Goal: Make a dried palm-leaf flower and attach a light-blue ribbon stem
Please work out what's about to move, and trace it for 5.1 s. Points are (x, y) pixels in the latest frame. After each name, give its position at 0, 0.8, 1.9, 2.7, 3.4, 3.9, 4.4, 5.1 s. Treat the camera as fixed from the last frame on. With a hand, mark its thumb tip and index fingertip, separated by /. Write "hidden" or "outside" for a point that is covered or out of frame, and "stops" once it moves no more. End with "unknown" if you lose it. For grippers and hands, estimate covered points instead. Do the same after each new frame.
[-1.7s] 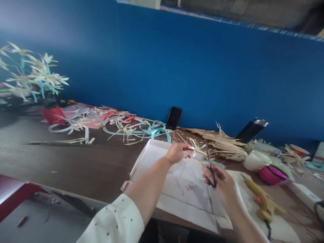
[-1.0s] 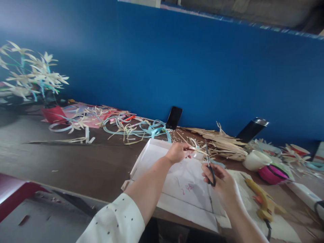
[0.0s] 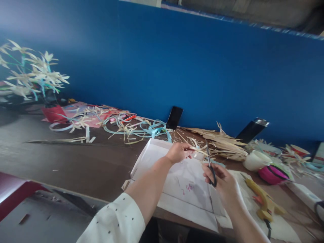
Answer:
black-handled scissors: (211, 167) (211, 167) (211, 167) (225, 187) (224, 193) (226, 194) (225, 194) (219, 196)
dried palm-leaf flower: (197, 149) (197, 150) (197, 150) (196, 149) (196, 147) (197, 148) (193, 140) (193, 141)
left hand: (194, 152)/(195, 151) (193, 152)/(195, 151) (194, 153)/(195, 152) (193, 150)/(195, 150) (193, 148)/(196, 148) (196, 150)/(195, 148) (193, 143)/(193, 144) (193, 144)/(192, 146)
right hand: (204, 166)/(205, 165) (204, 166)/(206, 166) (204, 165)/(206, 166) (218, 187)/(232, 195) (221, 196)/(226, 200) (223, 198)/(238, 207) (223, 199)/(238, 210) (222, 204)/(230, 208)

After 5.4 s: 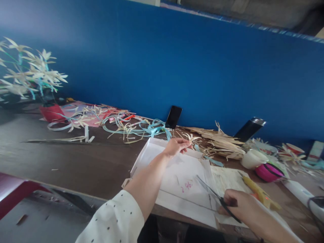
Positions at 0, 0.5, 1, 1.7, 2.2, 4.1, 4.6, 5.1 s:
black-handled scissors: (220, 198) (234, 188) (229, 189) stops
dried palm-leaf flower: (191, 140) (192, 141) (191, 140) (185, 136) (187, 139) (189, 138) (187, 136) (186, 136)
left hand: (192, 143)/(191, 145) (192, 144)/(191, 145) (192, 144)/(191, 145) (186, 139)/(186, 139) (184, 143)/(185, 136) (185, 143)/(188, 143) (188, 142)/(188, 140) (188, 139)/(187, 140)
right hand: (221, 206)/(230, 207) (229, 186)/(247, 198) (231, 192)/(234, 196) (189, 138)/(188, 137) (187, 142)/(187, 141) (188, 142)/(189, 140) (193, 142)/(192, 140) unknown

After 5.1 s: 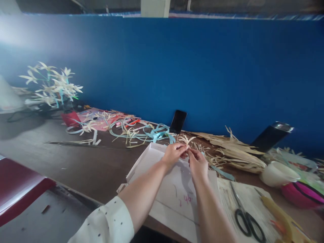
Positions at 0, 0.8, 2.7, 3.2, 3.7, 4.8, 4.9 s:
black-handled scissors: (241, 210) (241, 210) (241, 210) (241, 208) (260, 196) (208, 175) (208, 175)
dried palm-leaf flower: (187, 142) (187, 144) (188, 147) (188, 148) stops
left hand: (189, 146)/(189, 147) (189, 147)/(190, 148) (187, 150)/(188, 151) (188, 151)/(189, 153) (189, 153)/(190, 154) stops

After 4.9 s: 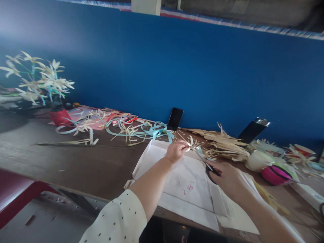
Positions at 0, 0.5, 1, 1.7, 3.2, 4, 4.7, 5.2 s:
right hand: (212, 170)/(207, 161) (214, 169)/(208, 161) (215, 169)/(209, 161) (218, 168)/(211, 161) (220, 168)/(212, 160) (220, 167)/(211, 159) (220, 168)/(212, 159) (218, 170)/(212, 162)

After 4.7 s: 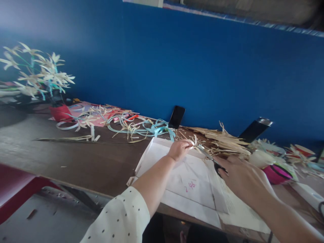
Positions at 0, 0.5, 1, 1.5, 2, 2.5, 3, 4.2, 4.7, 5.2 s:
black-handled scissors: (213, 161) (213, 164) (216, 163) (217, 164) (217, 165) (218, 165) (218, 164) (220, 166) stops
right hand: (223, 167)/(215, 158) (221, 169)/(214, 160) (226, 168)/(218, 159) (227, 167)/(219, 159) (228, 168)/(220, 160) (229, 169)/(220, 160) (228, 167)/(219, 159) (228, 169)/(220, 160) (228, 170)/(220, 161) (229, 172)/(220, 162)

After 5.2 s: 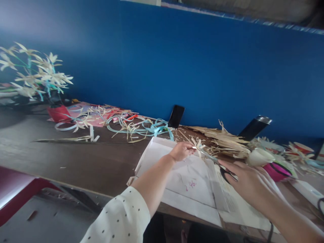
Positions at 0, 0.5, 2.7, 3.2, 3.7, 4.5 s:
black-handled scissors: (219, 165) (219, 165) (214, 166) (234, 185) (231, 186) (234, 186)
dried palm-leaf flower: (198, 147) (198, 147) (195, 142) (197, 144) (198, 145) (187, 136)
left hand: (197, 151)/(196, 153) (197, 151)/(196, 153) (197, 145)/(198, 149) (196, 147)/(197, 150) (196, 148)/(197, 150) (188, 137)/(188, 140)
right hand: (229, 170)/(220, 161) (228, 170)/(220, 161) (216, 173)/(214, 163) (234, 187)/(242, 193) (233, 182)/(234, 183) (188, 142)/(187, 143)

